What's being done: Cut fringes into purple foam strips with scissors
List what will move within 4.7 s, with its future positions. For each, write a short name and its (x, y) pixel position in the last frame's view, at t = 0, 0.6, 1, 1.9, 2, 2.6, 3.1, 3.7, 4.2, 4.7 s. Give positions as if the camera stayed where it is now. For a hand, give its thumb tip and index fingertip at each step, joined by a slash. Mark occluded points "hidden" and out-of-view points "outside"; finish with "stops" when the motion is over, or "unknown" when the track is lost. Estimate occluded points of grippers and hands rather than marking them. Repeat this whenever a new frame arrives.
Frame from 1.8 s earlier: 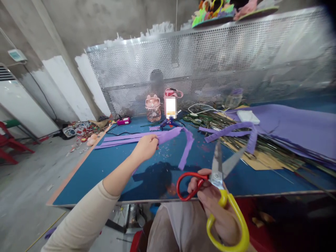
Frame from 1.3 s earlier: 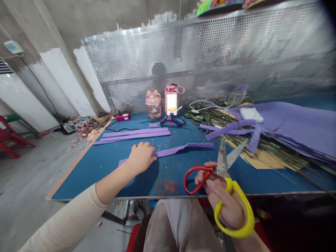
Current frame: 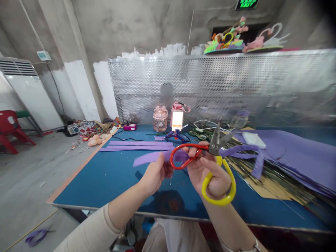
scissors with red and yellow handles: (213, 150) (176, 150) (173, 154) (180, 154) (180, 153) (177, 151) stops
purple foam strip: (167, 155) (151, 133) (151, 132) (161, 141) (159, 143) (156, 147) stops
left hand: (164, 154)/(173, 169) (155, 133)/(157, 135) (154, 133)/(155, 134) (171, 137)/(175, 146) (169, 139)/(174, 146) (168, 140)/(173, 147) stops
right hand: (202, 156)/(202, 141) (173, 157)/(171, 152) (171, 158)/(169, 160) (172, 156)/(170, 149) (170, 158)/(171, 148) (178, 158)/(169, 156) (177, 156)/(171, 157) (178, 158)/(167, 147) (178, 154)/(168, 154) (177, 155)/(171, 159)

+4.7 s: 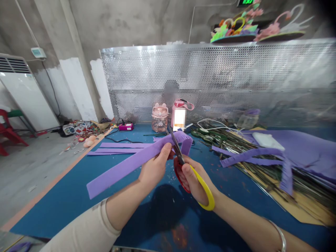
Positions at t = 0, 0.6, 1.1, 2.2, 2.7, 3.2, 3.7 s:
right hand: (183, 164)/(174, 168) (184, 169)/(171, 159) (183, 166)/(169, 160) (182, 169)/(167, 158) (183, 165)/(173, 166) (180, 163)/(175, 167) unknown

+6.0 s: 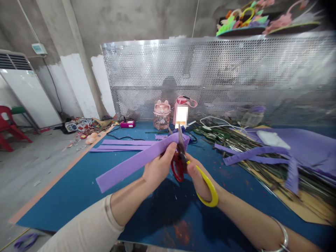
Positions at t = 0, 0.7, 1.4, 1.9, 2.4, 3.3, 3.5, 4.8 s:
left hand: (173, 143)/(176, 149) (173, 142)/(176, 149) (170, 141)/(174, 154) (172, 142)/(176, 154) (172, 142)/(176, 150) (169, 140)/(175, 151) (169, 141)/(174, 153) (166, 139)/(171, 151)
right hand: (187, 161)/(171, 156) (193, 163)/(178, 166) (187, 157)/(179, 164) unknown

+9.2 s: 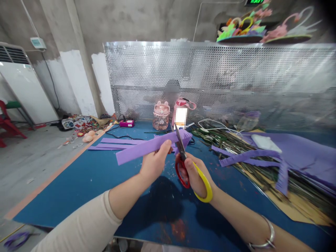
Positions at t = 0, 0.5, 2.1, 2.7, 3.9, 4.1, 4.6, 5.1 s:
right hand: (187, 158)/(177, 163) (172, 170)/(170, 159) (184, 158)/(176, 162) (183, 166)/(171, 160) unknown

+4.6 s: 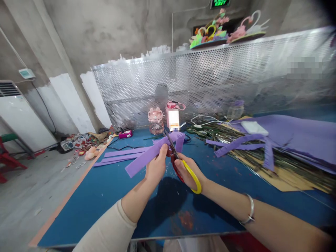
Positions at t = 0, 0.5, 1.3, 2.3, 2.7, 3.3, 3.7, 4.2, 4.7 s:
right hand: (175, 159)/(170, 163) (174, 164)/(166, 157) (174, 161)/(168, 161) (175, 165)/(167, 159) (176, 164)/(166, 157) (176, 159)/(171, 162) (175, 158)/(173, 163) (177, 164)/(165, 156) (179, 161)/(167, 157)

